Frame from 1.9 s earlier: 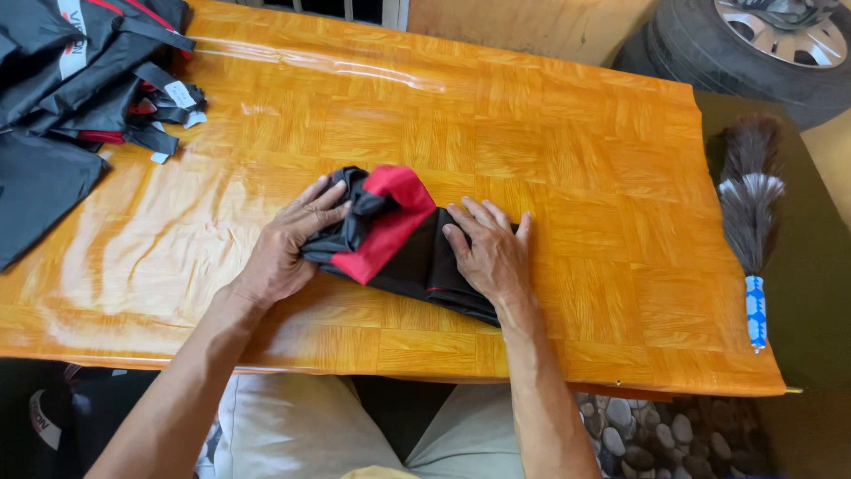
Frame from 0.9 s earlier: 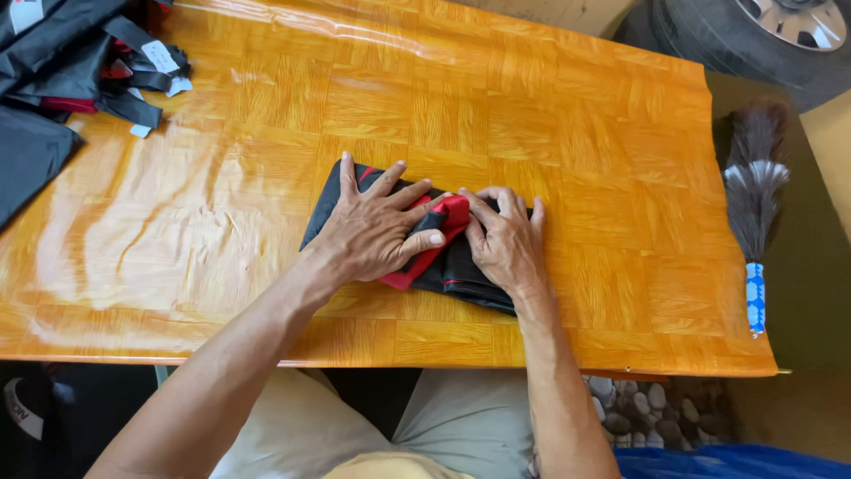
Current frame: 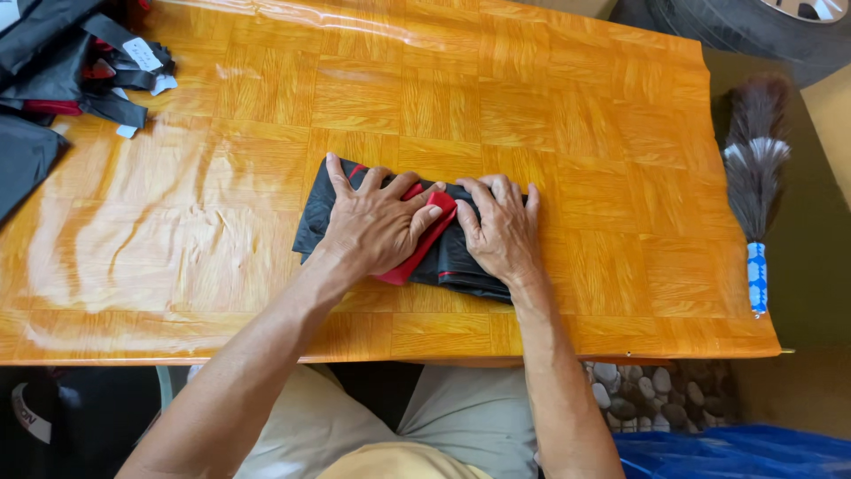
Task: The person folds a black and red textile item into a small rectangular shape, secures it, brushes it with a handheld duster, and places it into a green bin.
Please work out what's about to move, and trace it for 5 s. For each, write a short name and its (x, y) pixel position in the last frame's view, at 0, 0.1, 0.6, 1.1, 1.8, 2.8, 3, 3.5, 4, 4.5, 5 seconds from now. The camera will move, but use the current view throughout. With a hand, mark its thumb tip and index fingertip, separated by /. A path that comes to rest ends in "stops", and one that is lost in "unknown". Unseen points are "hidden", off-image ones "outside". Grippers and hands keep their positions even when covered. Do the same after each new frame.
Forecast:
black and red textile cover: (412, 234) (414, 236) (417, 234) (414, 233) (416, 229) (422, 231) (421, 231) (419, 230) (420, 232) (415, 229) (395, 221)
left hand: (435, 208)/(438, 191) (432, 206)/(436, 190) (432, 209)/(435, 180) (436, 213)/(439, 172) (436, 207)/(442, 164) (445, 223)/(442, 176) (440, 222)/(446, 161) (439, 222)/(428, 220) (433, 233)/(439, 210) (423, 230)/(438, 205) (415, 233)/(426, 205)
right hand: (458, 204)/(459, 179) (456, 204)/(460, 181) (463, 199)/(465, 175) (460, 199)/(461, 175) (449, 198)/(452, 169) (448, 230)/(451, 194) (446, 231)/(445, 196) (445, 232)/(465, 176) (441, 237)/(517, 176) (435, 234)/(496, 175) (482, 136)/(462, 131)

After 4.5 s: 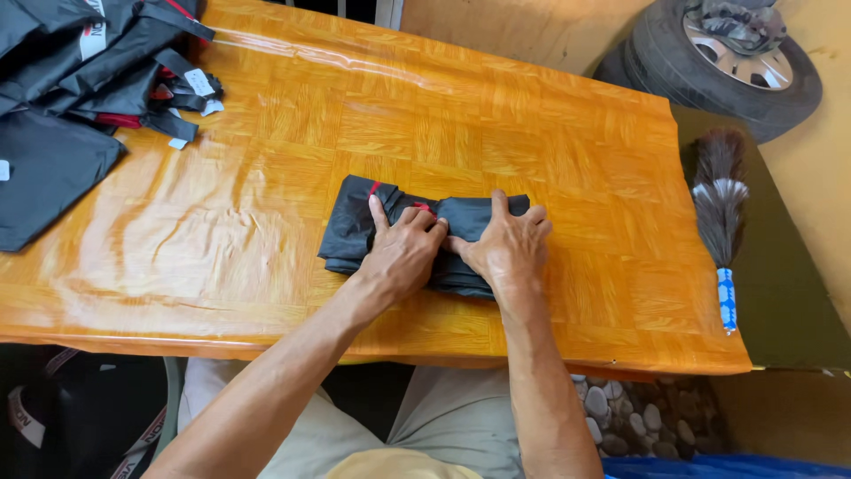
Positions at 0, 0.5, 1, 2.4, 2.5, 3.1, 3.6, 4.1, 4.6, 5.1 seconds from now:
black and red textile cover: (425, 239) (409, 230) (398, 224) (388, 232) (387, 233) (382, 232) (409, 261) (430, 267) (404, 245) (391, 215)
left hand: (431, 242)/(445, 221) (424, 243)/(435, 220) (419, 242)/(428, 202) (364, 237)/(359, 219) (365, 238)/(356, 221) (360, 229)/(346, 213) (388, 283)/(351, 218) (417, 285)/(394, 257) (390, 253)/(377, 243) (345, 225)/(338, 200)
right hand: (444, 241)/(497, 194) (488, 157)/(470, 155) (452, 140)/(407, 169) (360, 169)/(390, 196) (357, 171)/(391, 195) (351, 171)/(387, 189) (380, 212)/(384, 202) (367, 246)/(394, 229) (465, 212)/(491, 192) (418, 228)/(426, 203)

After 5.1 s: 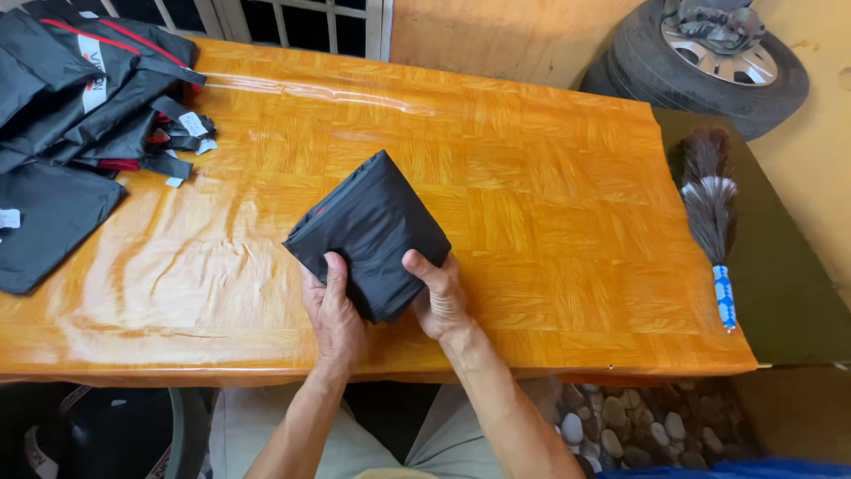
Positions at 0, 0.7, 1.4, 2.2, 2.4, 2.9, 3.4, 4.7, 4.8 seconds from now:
black and red textile cover: (370, 236) (366, 238) (366, 231) (370, 214) (400, 227) (406, 246) (405, 292) (388, 304) (387, 304)
left hand: (325, 248)/(318, 225) (292, 212)/(325, 220) (295, 219)/(317, 239) (397, 247)/(340, 199) (431, 264)/(374, 218) (421, 296)/(337, 230) (418, 364)/(382, 277) (396, 244)/(418, 239) (395, 246)/(421, 241)
right hand: (396, 247)/(406, 222) (358, 277)/(370, 248) (372, 264)/(395, 241) (403, 289)/(457, 242) (371, 298)/(405, 247) (443, 258)/(447, 238) (466, 258)/(439, 237) (420, 236)/(388, 207) (420, 237)/(391, 208)

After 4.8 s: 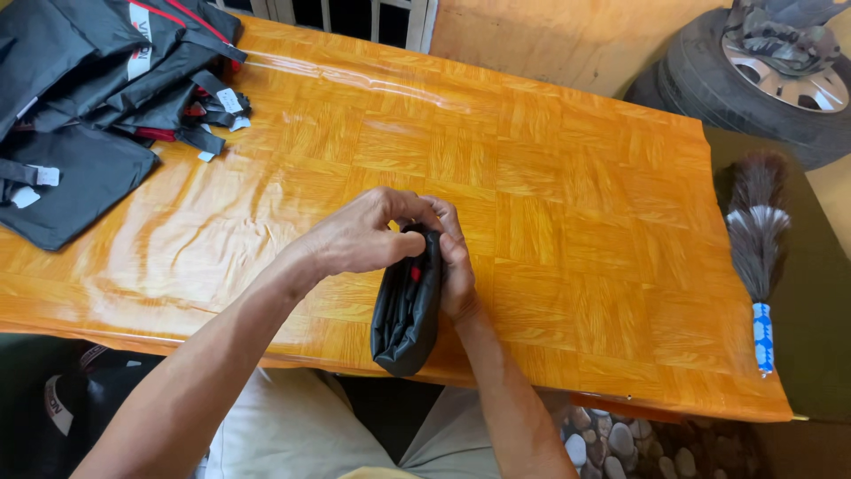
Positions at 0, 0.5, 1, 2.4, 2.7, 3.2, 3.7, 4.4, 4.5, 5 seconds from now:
black and red textile cover: (406, 302) (402, 302) (395, 290) (387, 286) (387, 283) (399, 270) (408, 265) (415, 266) (429, 264) (430, 337)
left hand: (420, 243)/(448, 241) (424, 236)/(437, 239) (419, 267)/(395, 232) (387, 202)/(386, 224) (378, 202)/(377, 221) (368, 239)/(375, 205) (376, 263)/(351, 246) (400, 264)/(363, 230) (422, 272)/(379, 228) (465, 270)/(470, 244)
right hand: (447, 236)/(420, 203) (449, 232)/(418, 202) (438, 217)/(406, 221) (395, 242)/(411, 215) (393, 242)/(407, 214) (391, 280)/(417, 241) (371, 332)/(389, 281) (363, 353)/(419, 260) (382, 322)/(427, 260) (441, 329)/(428, 278)

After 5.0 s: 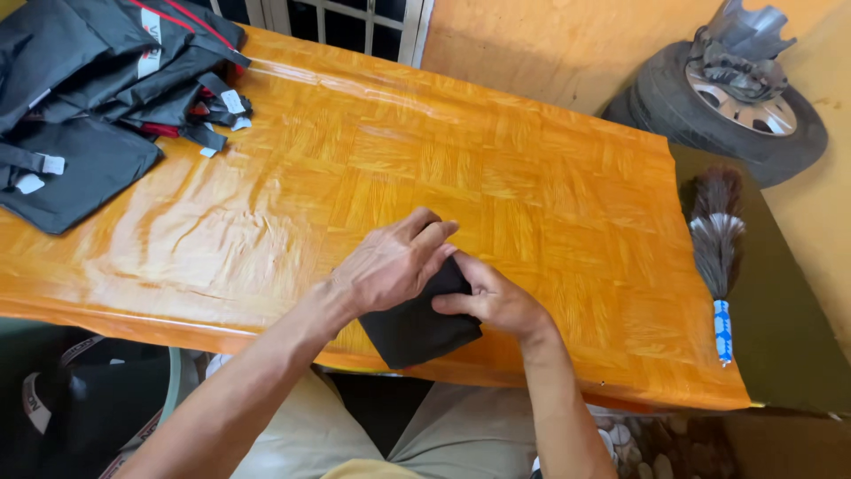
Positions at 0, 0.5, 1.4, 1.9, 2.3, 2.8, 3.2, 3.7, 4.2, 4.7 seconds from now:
black and red textile cover: (419, 313) (410, 294) (403, 291) (407, 284) (384, 278) (404, 283) (418, 290) (444, 314) (447, 310) (438, 307)
black pouch with red zipper: (56, 48) (56, 48) (56, 48) (56, 48) (56, 48) (106, 95) (273, 194) (307, 196) (302, 203) (339, 229)
left hand: (451, 250)/(456, 228) (409, 211)/(405, 225) (398, 211)/(397, 230) (390, 209)/(392, 233) (373, 203)/(380, 207) (378, 208)/(383, 219) (401, 226)/(407, 228) (436, 252)/(451, 217) (320, 260)/(317, 248) (377, 252)/(369, 253)
right hand: (428, 308)/(418, 261) (417, 217)/(422, 241) (400, 210)/(405, 221) (352, 159)/(355, 163) (80, 41)/(93, 38) (210, 77)/(209, 84) (375, 190)/(375, 188) (432, 304)/(420, 273) (453, 290)/(452, 270) (439, 286)/(439, 267)

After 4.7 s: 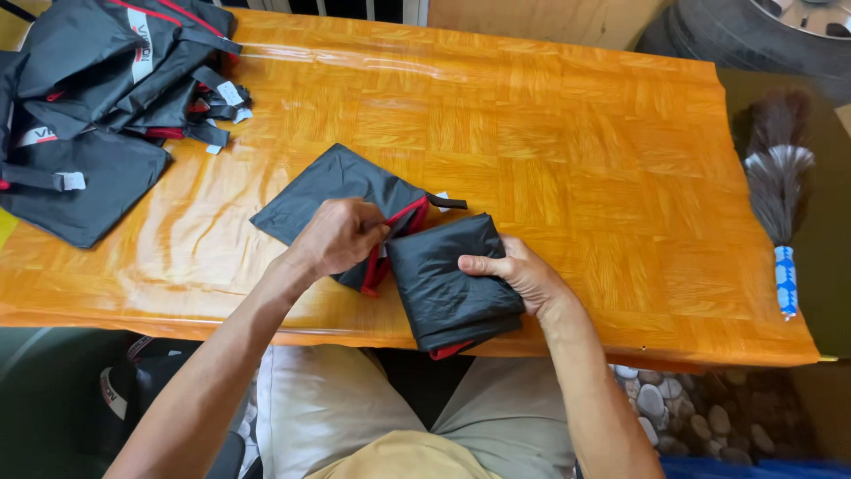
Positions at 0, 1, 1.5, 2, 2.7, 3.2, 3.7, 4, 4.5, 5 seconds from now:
black and red textile cover: (452, 285) (448, 258) (434, 249) (427, 251) (418, 249) (426, 275) (430, 283) (432, 291) hidden hidden
black pouch with red zipper: (340, 213) (385, 148) (367, 140) (363, 137) (386, 115) (422, 177) (416, 191) (422, 211) (425, 206) (426, 226)
left hand: (387, 231)/(379, 234) (416, 184)/(426, 175) (415, 187)/(405, 177) (409, 192)/(405, 179) (384, 220)/(325, 140) (406, 268)/(392, 228) (405, 293)/(399, 264) (404, 298)/(397, 266) (405, 284)/(395, 237) (402, 297)/(395, 254)
right hand: (450, 263)/(451, 241) (421, 240)/(444, 186) (409, 234)/(430, 184) (409, 233)/(430, 181) (417, 235)/(457, 161) (479, 273)/(566, 155) (449, 270)/(471, 205) (446, 278)/(460, 232) (453, 274)/(466, 240) (444, 290)/(452, 264)

